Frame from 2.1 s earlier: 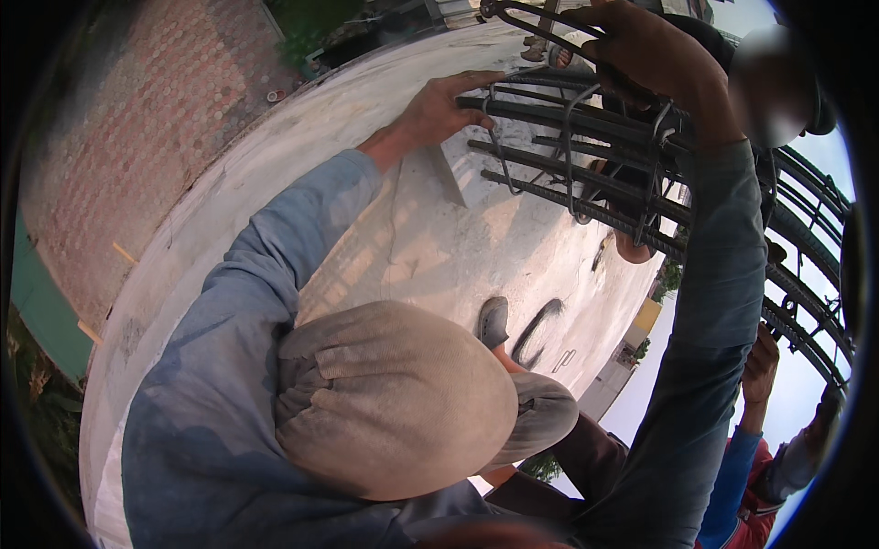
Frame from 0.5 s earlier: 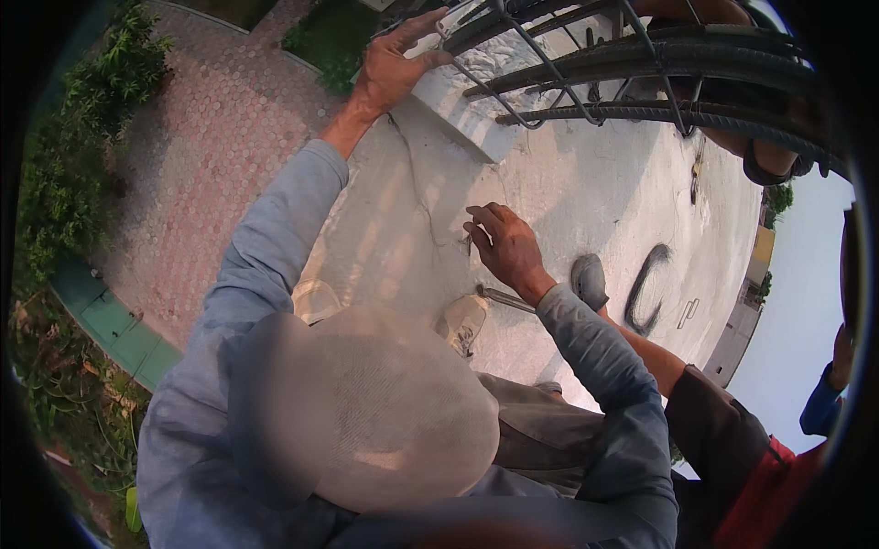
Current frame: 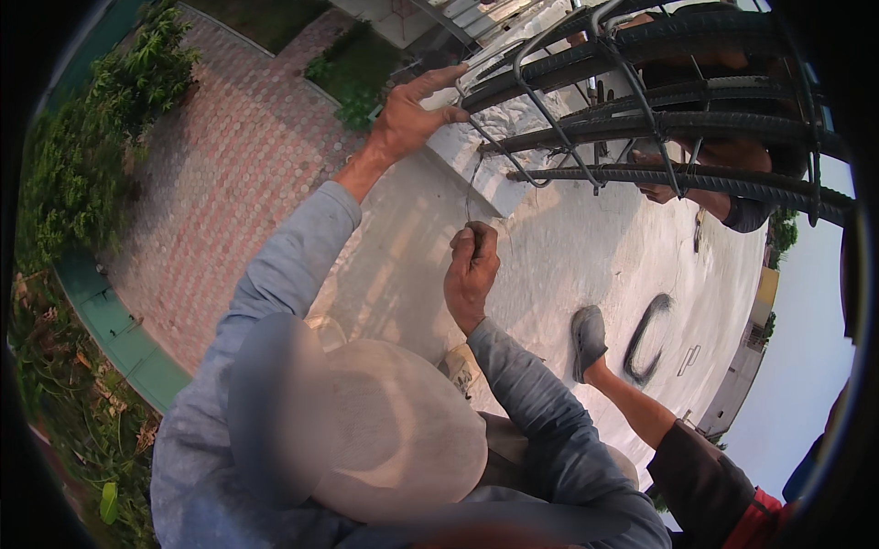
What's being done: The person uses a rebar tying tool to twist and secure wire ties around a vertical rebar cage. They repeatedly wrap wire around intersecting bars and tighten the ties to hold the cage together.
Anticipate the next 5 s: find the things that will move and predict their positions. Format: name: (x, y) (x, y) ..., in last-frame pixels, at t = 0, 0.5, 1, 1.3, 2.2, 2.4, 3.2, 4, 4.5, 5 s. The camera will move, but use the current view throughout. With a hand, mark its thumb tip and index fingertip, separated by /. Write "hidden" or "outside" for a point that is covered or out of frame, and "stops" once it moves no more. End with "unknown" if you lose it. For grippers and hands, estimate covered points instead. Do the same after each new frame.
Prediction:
length of thin tie wire: (470, 196) (459, 194) (464, 126) (461, 124) (457, 123) (456, 114) (461, 113) (461, 110) (468, 106) (461, 98)
left hand: (470, 120)/(467, 70) (467, 119)/(467, 72) (466, 68)/(493, 53) (463, 60)/(480, 52) (454, 119)/(456, 110) (444, 96)/(448, 87) (451, 108)/(455, 96) (463, 86)/(473, 72) (473, 90)/(478, 81) (497, 19)/(508, 57)
right hand: (465, 231)/(463, 225) (452, 215)/(448, 212) (467, 129)/(458, 128) (468, 126)/(462, 120) (473, 128)/(463, 119) (474, 128)/(464, 120) (471, 128)/(464, 123) (470, 129)/(465, 119) (472, 129)/(463, 129) (478, 136)/(481, 138)

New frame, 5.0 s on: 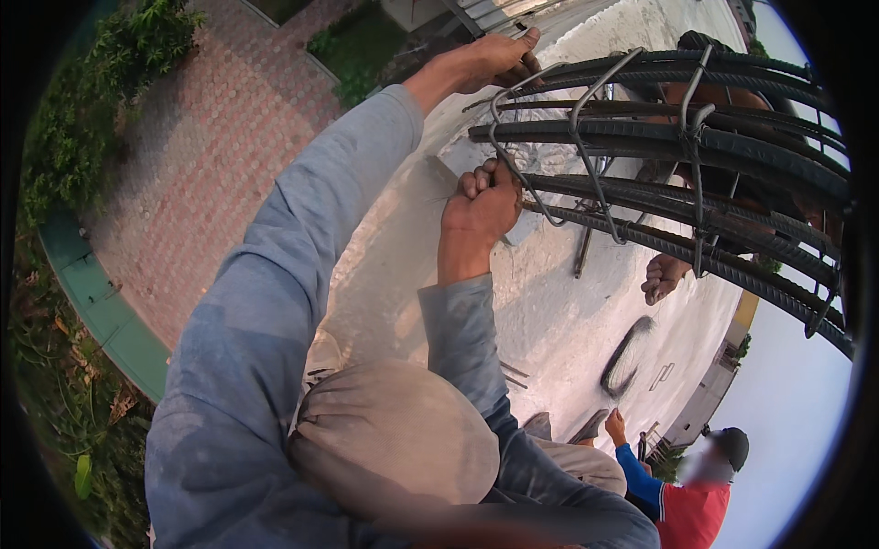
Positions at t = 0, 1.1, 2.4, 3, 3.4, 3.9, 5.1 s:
length of thin tie wire: (486, 115) (481, 149) (488, 146) (485, 146) (488, 150) (483, 151) (524, 226)
left hand: (539, 36)/(540, 76) (572, 59)/(550, 89) (558, 65)/(542, 70) (547, 65)/(518, 85) (547, 65)/(516, 86) (477, 110)/(471, 107) (555, 98)/(550, 75)
right hand: (499, 161)/(502, 162) (494, 156)/(484, 151) (492, 155)/(471, 158) (491, 156)/(472, 160) (493, 159)/(477, 164) (489, 163)/(472, 161) (526, 249)/(516, 266)

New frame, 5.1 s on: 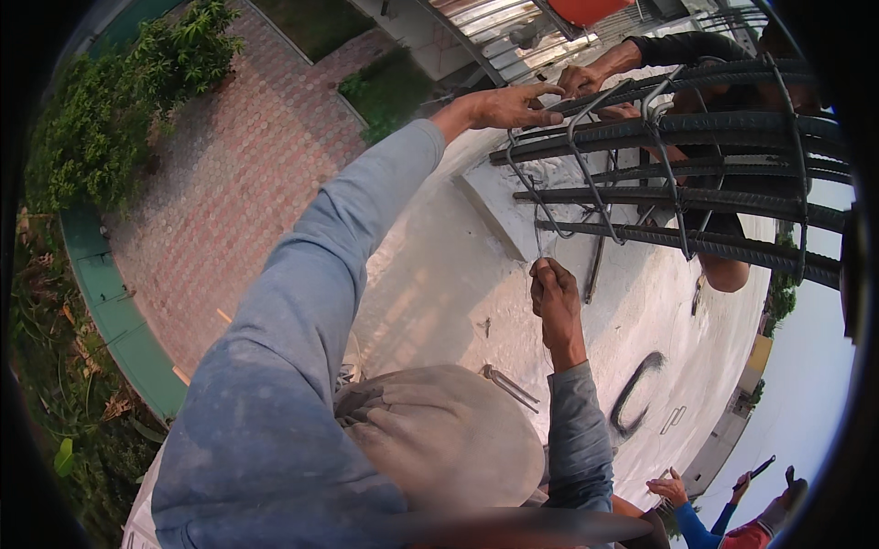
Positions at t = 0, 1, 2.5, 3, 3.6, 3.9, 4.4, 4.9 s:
length of thin tie wire: (537, 240) (532, 214) (505, 198) (505, 210) (508, 215) (496, 212) (500, 218) (511, 231)
left hand: (562, 127)/(559, 111) (566, 109)/(563, 104) (490, 109)/(492, 103) (529, 80)/(521, 105) (546, 102)/(532, 113) (545, 105)/(534, 120) (531, 112)/(533, 105) (523, 108)/(521, 109)
right hand: (538, 261)/(530, 278) (530, 240)/(521, 243) (506, 243)/(504, 243) (512, 243)/(509, 254) (516, 246)/(509, 253) (513, 243)/(507, 253) (513, 248)/(505, 253) (541, 265)/(533, 266)

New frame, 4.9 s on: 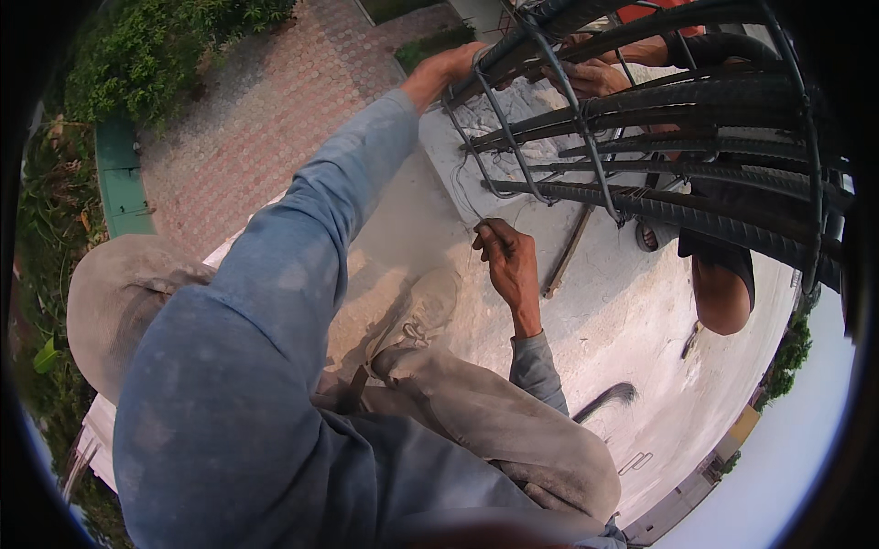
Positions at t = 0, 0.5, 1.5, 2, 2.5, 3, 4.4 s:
length of thin tie wire: (457, 187) (425, 184) (491, 169) (495, 128) (481, 111) stops
left hand: (506, 71)/(509, 74) (510, 72)/(513, 73) (525, 47)/(544, 58) (481, 15)/(503, 8) (492, 20)/(504, 54) (507, 30)/(485, 69) (457, 38)/(461, 78)
right hand: (482, 230)/(477, 231) (456, 223)/(446, 214) (490, 193)/(472, 194) (498, 147)/(479, 144) (484, 117)/(464, 126) (476, 130)/(456, 132) (468, 132)/(449, 149)

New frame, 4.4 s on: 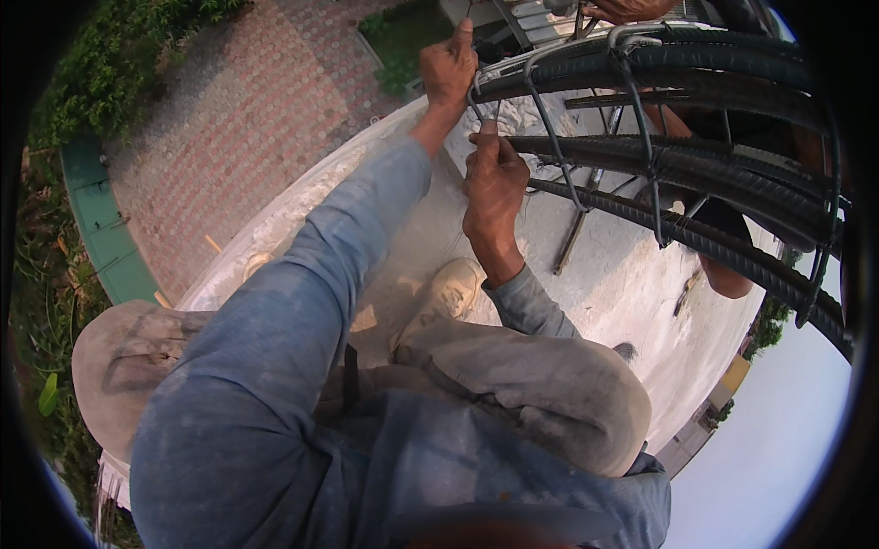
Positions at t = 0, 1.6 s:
length of thin tie wire: (497, 104) (480, 127)
left hand: (468, 23)/(468, 63) (465, 111)/(462, 103)

